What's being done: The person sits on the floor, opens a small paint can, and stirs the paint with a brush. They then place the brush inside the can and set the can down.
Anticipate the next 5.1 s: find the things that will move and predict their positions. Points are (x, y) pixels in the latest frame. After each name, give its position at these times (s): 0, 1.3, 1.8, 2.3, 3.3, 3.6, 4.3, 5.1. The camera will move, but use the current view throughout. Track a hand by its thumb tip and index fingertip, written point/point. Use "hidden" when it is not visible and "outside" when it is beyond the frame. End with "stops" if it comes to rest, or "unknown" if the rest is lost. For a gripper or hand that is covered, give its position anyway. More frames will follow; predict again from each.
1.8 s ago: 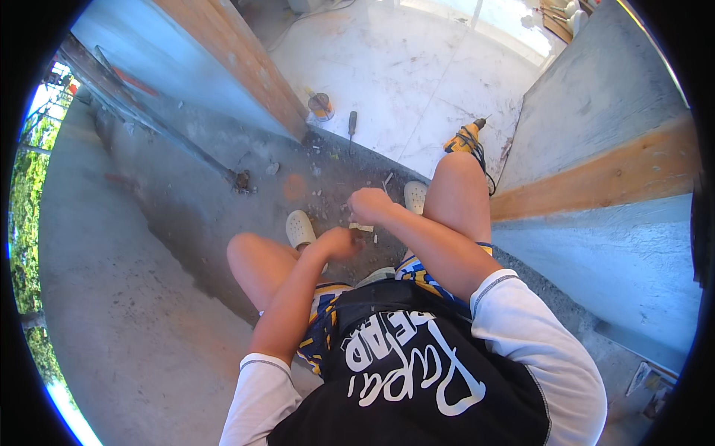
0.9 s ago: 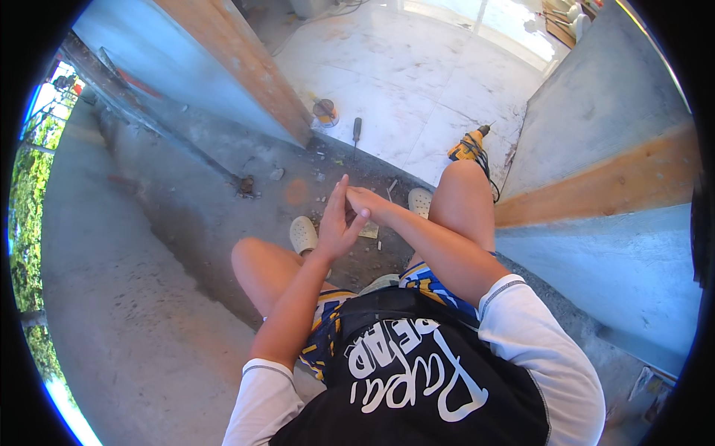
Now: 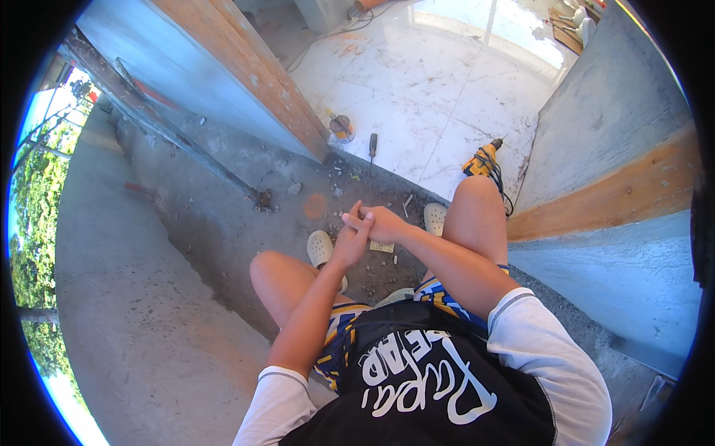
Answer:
small paint can: (343, 130) (343, 130) (343, 130) (342, 128) (355, 198) (358, 205) (364, 208) (372, 214)
paintbrush with dark handle: (340, 123) (340, 123) (340, 123) (341, 120) (347, 188) (354, 192) (373, 182) (377, 186)
round metal can lid: (341, 125) (341, 125) (341, 125) (341, 125) (354, 193) (359, 198) (368, 202) (378, 205)
left hand: (369, 214)/(357, 202) (375, 217)/(362, 212) (405, 275)/(390, 264) (402, 278)/(387, 274) (378, 210)/(343, 182) (385, 211)/(348, 185) (387, 216)/(353, 189) (387, 227)/(368, 190)
right hand: (343, 217)/(358, 226) (353, 216)/(366, 224) (358, 155)/(367, 146) (343, 139)/(350, 122) (364, 209)/(377, 190) (375, 196)/(379, 189) (387, 190)/(395, 181) (376, 216)/(388, 187)

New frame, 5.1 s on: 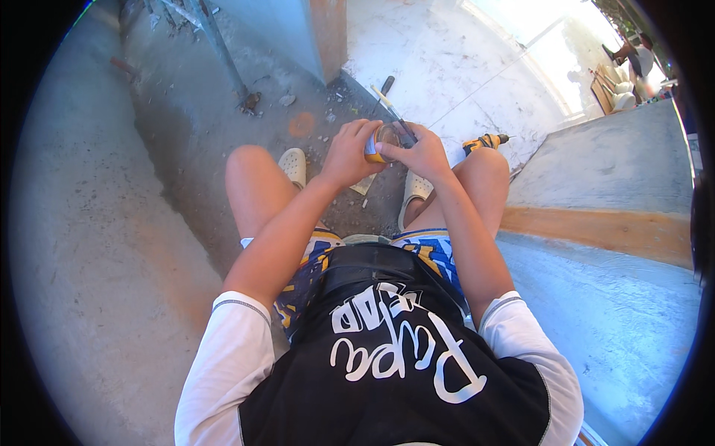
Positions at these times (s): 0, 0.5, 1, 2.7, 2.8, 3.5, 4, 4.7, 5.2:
small paint can: (380, 145) (382, 148) (364, 120) (355, 121) (357, 121) (373, 135) (368, 129) (370, 134) (361, 127)
paintbrush with dark handle: (399, 119) (401, 121) (466, 86) (388, 121) (390, 121) (393, 129) (380, 135) (386, 136) (390, 128)
round metal can lid: (388, 139) (390, 143) (438, 99) hidden hidden (435, 133) (435, 133) (435, 133) hidden
left hand: (382, 166)/(380, 122) (384, 169)/(380, 128) (384, 136)/(351, 106) (372, 137)/(340, 103) (373, 139)/(343, 104) (374, 157)/(364, 110) (375, 149)/(359, 105) (376, 152)/(364, 110) (369, 144)/(349, 105)
right hand: (379, 150)/(397, 128) (381, 152)/(403, 132) (438, 90)/(452, 96) (403, 124)/(405, 116) (404, 123)/(406, 115) (389, 127)/(386, 122) (383, 139)/(382, 128) (386, 137)/(384, 128) (403, 119)/(400, 120)

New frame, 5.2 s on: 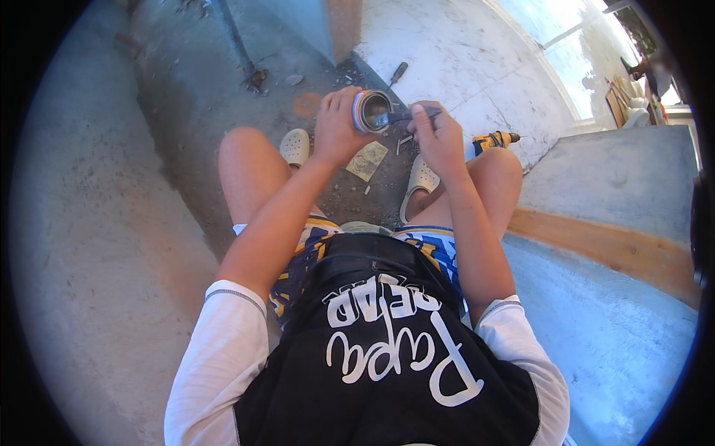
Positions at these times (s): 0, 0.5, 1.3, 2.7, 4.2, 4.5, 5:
paintbrush with dark handle: (402, 116) (409, 108) (413, 106) (417, 108) (413, 104) (415, 105) (420, 106)
right hand: (416, 108)/(412, 109) (432, 99)/(423, 103) (439, 98)/(430, 103) (445, 99)/(437, 105) (434, 99)/(430, 99) (438, 98)/(433, 102) (445, 98)/(438, 103)

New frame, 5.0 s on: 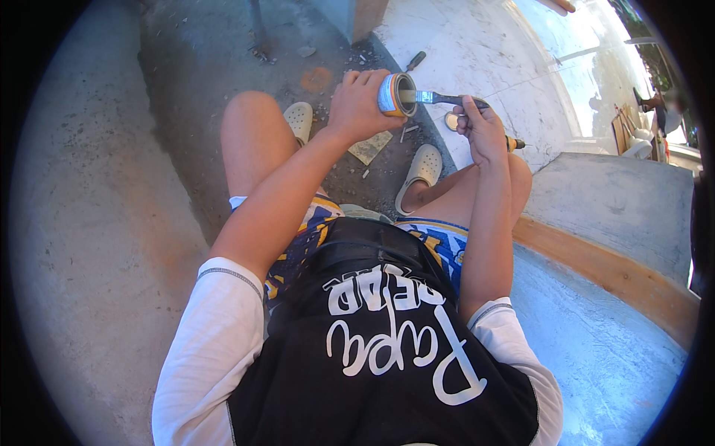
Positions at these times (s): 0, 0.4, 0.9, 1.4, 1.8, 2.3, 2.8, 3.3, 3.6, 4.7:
left hand: (400, 119)/(387, 74) (400, 113)/(381, 68) (402, 121)/(387, 79) (400, 118)/(396, 72) (394, 109)/(394, 61) (393, 111)/(395, 61) (396, 117)/(397, 65) (397, 112)/(383, 61) (400, 108)/(379, 59) (404, 109)/(388, 65)
right hand: (466, 96)/(458, 98) (460, 96)/(449, 95) (458, 98)/(451, 96) (445, 110)/(443, 96) (443, 114)/(441, 96) (447, 121)/(443, 103) (468, 102)/(462, 94) (469, 96)/(462, 97) (469, 96)/(461, 98) (477, 89)/(460, 105)

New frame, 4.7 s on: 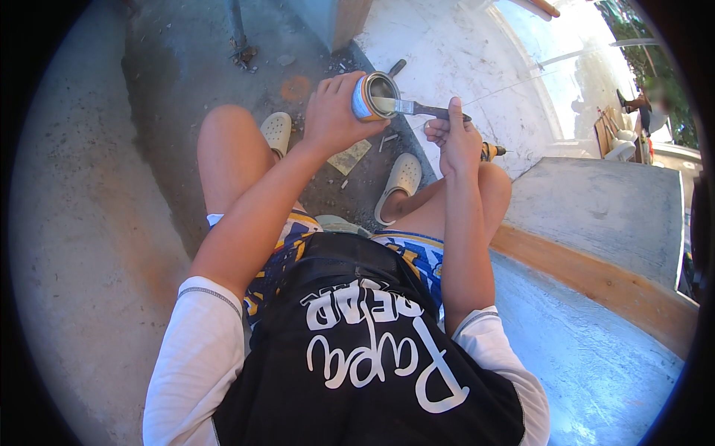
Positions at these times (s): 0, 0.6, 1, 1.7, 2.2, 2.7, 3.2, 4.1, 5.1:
paintbrush with dark handle: (420, 109) (421, 108) (425, 106) (441, 108) (427, 108) (444, 107) (431, 109) (423, 108) (417, 108)
left hand: (382, 120)/(366, 76) (381, 120)/(363, 73) (383, 123)/(369, 75) (380, 123)/(362, 76) (380, 125)/(366, 78) (379, 129)/(367, 83) stops
right hand: (456, 99)/(439, 115) (458, 98)/(441, 114) (462, 99)/(445, 111) (479, 102)/(463, 113) (464, 98)/(448, 111) (480, 100)/(463, 112) (464, 97)/(451, 109) (453, 103)/(443, 103) (436, 111)/(430, 107)

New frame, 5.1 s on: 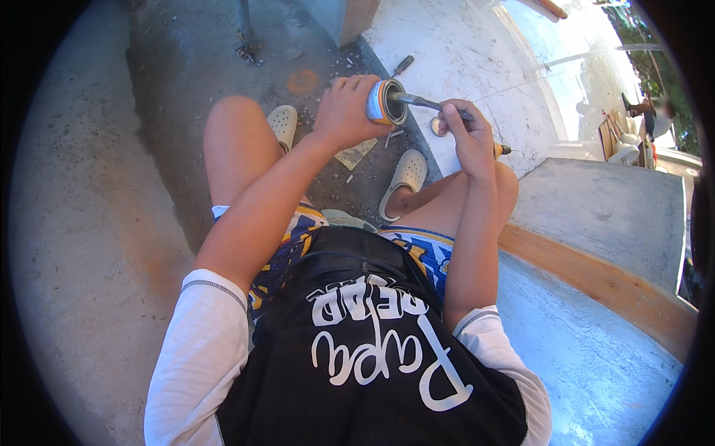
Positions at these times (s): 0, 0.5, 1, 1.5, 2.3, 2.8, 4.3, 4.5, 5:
small paint can: (385, 103) (384, 103) (384, 104) (384, 103) (383, 103) (384, 103) (377, 93) (381, 90) (374, 83)
paintbrush with dark handle: (427, 104) (437, 104) (429, 102) (433, 104) (447, 102) (430, 105) (444, 107) (427, 100) (429, 104)
left hand: (388, 127)/(378, 81) (385, 126)/(376, 81) (386, 128)/(377, 83) (385, 128)/(375, 81) (383, 128)/(373, 83) (385, 127)/(374, 81) (382, 117)/(368, 68) (384, 113)/(371, 65) (381, 105)/(361, 59)
right hand: (446, 107)/(440, 103) (463, 102)/(459, 103) (455, 101)/(452, 103) (460, 100)/(456, 104) (475, 97)/(467, 106) (452, 104)/(450, 100) (471, 104)/(465, 104) (458, 107)/(450, 99) (458, 109)/(446, 105)

